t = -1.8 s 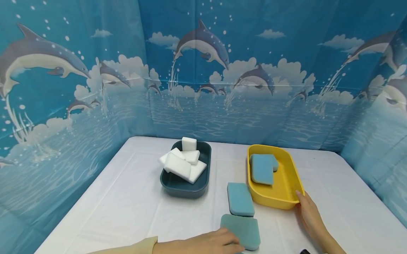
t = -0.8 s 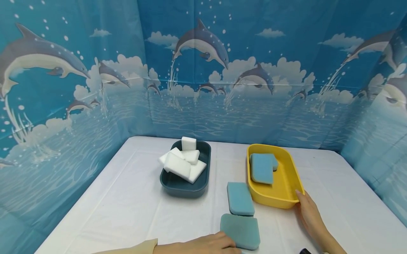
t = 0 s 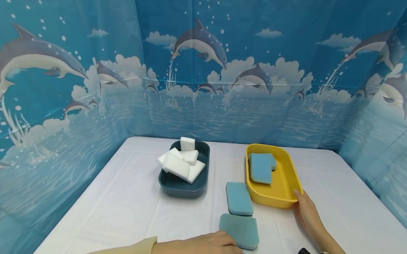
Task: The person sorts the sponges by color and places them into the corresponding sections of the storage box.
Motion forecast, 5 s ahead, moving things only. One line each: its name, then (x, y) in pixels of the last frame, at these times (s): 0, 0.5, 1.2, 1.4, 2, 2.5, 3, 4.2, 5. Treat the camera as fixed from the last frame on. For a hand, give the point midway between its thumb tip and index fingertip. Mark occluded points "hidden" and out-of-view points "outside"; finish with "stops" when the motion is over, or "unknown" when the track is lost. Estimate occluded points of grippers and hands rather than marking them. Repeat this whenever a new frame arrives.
light blue sponge: hidden (243, 250) (245, 249) (246, 248) (246, 244) (249, 233) (252, 225) (259, 208) (262, 198)
left hand: outside outside (251, 253) (253, 251) (254, 245) (256, 232) (260, 224) (266, 207) (268, 197)

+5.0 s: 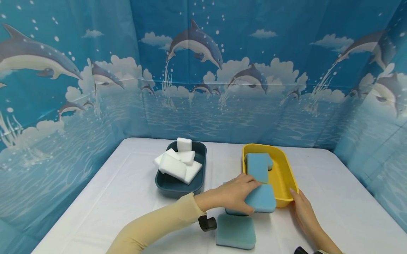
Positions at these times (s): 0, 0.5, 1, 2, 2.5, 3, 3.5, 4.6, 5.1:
light blue sponge: (258, 198) (263, 194) (267, 184) (275, 178) (270, 180) (269, 185) stops
left hand: (264, 197) (267, 192) (272, 184) (281, 177) (277, 178) (277, 179) (276, 178) (269, 176) (258, 172)

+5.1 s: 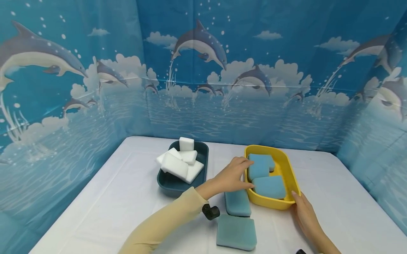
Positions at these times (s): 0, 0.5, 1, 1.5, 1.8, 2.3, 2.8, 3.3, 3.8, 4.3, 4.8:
blue sponge with dark underside: (238, 202) (238, 202) (238, 202) (238, 202) (238, 200) (239, 200) (239, 200) (236, 198) (234, 192) (237, 186) (238, 181)
left hand: (261, 174) (250, 179) (246, 188) (246, 195) (245, 198) (245, 198) (245, 198) (242, 196) (240, 190) (243, 183) (243, 179)

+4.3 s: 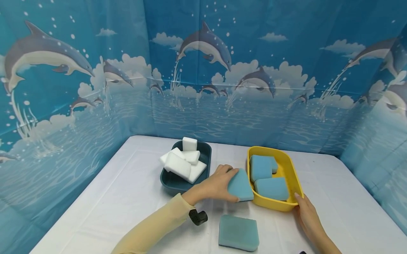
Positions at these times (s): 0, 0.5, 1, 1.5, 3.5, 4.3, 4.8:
blue sponge with dark underside: (240, 186) (241, 181) (255, 180) (265, 182) (285, 182) (281, 178) (281, 178)
left hand: (245, 184) (246, 179) (259, 178) (269, 181) (292, 183) (288, 179) (288, 181)

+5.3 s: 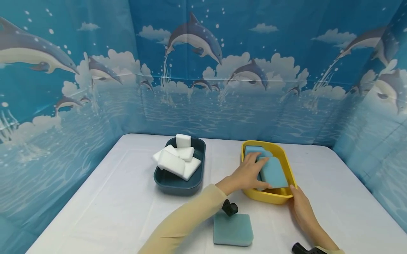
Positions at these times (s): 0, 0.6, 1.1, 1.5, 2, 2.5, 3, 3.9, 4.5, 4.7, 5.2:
teal green sponge: (233, 229) (233, 229) (233, 229) (233, 229) (233, 229) (233, 229) (236, 230) (235, 226) (237, 197) (241, 187) (249, 170)
left hand: (276, 171) (268, 173) (261, 178) (255, 189) (249, 208) (244, 222) (240, 228) (238, 224) (241, 195) (244, 186) (252, 170)

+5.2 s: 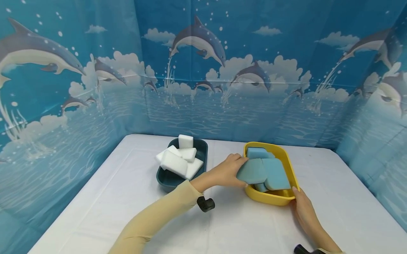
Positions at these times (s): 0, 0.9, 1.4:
teal green sponge: (252, 171) (260, 163) (265, 159)
left hand: (254, 171) (262, 164) (267, 162)

